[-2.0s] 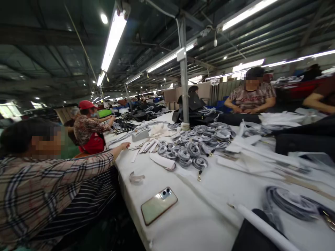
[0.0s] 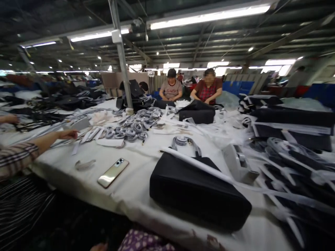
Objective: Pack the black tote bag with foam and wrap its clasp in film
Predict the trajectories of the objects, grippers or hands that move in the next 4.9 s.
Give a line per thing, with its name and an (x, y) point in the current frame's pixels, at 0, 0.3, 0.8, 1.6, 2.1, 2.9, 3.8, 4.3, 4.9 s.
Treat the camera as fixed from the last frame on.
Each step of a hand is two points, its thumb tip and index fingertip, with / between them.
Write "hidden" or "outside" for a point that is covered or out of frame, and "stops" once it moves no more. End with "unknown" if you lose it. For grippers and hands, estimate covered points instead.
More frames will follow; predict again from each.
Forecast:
black tote bag: (196, 190) (196, 190) (196, 190) (180, 180) (177, 170) (180, 170) (184, 164) (183, 170) (180, 178)

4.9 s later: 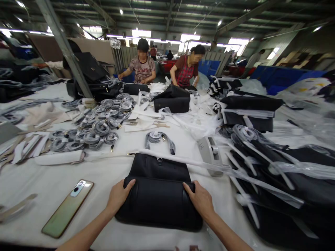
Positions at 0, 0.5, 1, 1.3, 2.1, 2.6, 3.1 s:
black tote bag: (159, 193) (157, 191) (159, 191) (158, 184) (154, 179) (162, 185) (158, 194)
long foam and film strip: (167, 158) (167, 158) (167, 158) (163, 158) (95, 192) (106, 185) (207, 196)
left hand: (134, 179)/(130, 183) (155, 190)/(156, 174) (165, 202)/(168, 185) (166, 197)/(163, 175) (168, 204)/(156, 181) (167, 190)/(153, 182) (166, 188)/(154, 183)
right hand: (185, 182)/(189, 181) (174, 195)/(173, 181) (185, 160)/(183, 156) (183, 165)/(180, 161) (176, 192)/(176, 196) (177, 172)/(182, 183) (216, 200)/(218, 204)

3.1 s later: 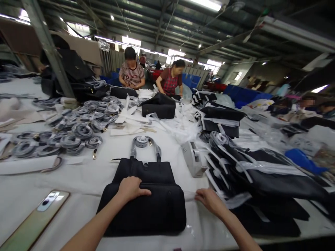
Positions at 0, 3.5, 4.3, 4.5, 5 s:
black tote bag: (144, 198) hidden (148, 192) (147, 190) (148, 188)
long foam and film strip: (189, 195) hidden hidden hidden (95, 204)

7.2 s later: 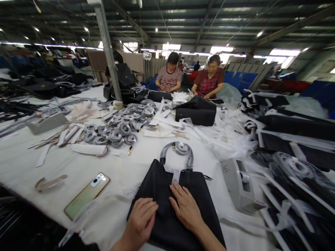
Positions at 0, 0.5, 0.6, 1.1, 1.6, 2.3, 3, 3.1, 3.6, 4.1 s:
black tote bag: (175, 206) (177, 208) (178, 208) (175, 207) (178, 203) (175, 199) (172, 201) (172, 199) (170, 196) (170, 197)
left hand: (151, 212)/(159, 206) (167, 176)/(167, 161) (169, 174)/(169, 162) (168, 171)/(168, 173) (170, 176)/(171, 178) (174, 182)/(177, 180) (175, 182)/(174, 173) (175, 184)/(172, 171) stops
right hand: (171, 198)/(169, 186) (177, 198)/(178, 180) (178, 198)/(179, 178) (184, 189)/(181, 187) (183, 192)/(179, 189) (183, 194)/(178, 190) (184, 185)/(175, 177) (184, 185)/(175, 178) (184, 159)/(184, 153) (183, 197)/(177, 180)

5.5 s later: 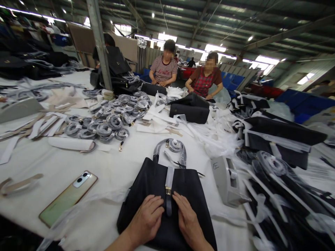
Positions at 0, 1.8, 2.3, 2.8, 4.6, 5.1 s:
black tote bag: (167, 204) (171, 150) (171, 150) hidden (159, 184) (160, 178)
white foam sheet: (157, 120) (161, 114) (160, 111) (130, 159) (122, 182) (98, 160)
left hand: (157, 214)/(166, 210) (158, 122)/(156, 118) (164, 118)/(162, 117) (121, 133)/(123, 135) (130, 170)/(129, 158) (88, 146)/(102, 145)

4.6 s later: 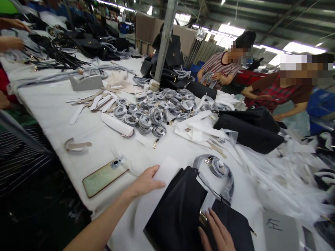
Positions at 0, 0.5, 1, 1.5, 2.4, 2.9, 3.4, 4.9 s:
black tote bag: (196, 220) (197, 210) (202, 215) (204, 217) (206, 223) (207, 222) (197, 220) (202, 225)
white foam sheet: (154, 192) (142, 162) (177, 184) (176, 182) (178, 182) (183, 185) (175, 193) hidden
left hand: (167, 185)/(166, 166) (137, 143)/(147, 145) (170, 189)/(169, 189) (168, 193)/(164, 191) (166, 198)/(164, 196) (163, 199)/(166, 205) (163, 200)/(168, 204) (169, 204)/(169, 195)
right hand: (197, 224)/(200, 203) (173, 204)/(172, 206) (176, 206)/(172, 208) (177, 207)/(172, 209) (176, 207)/(172, 210) (175, 205)/(177, 209) (179, 197)/(186, 190) (169, 186)/(174, 185)

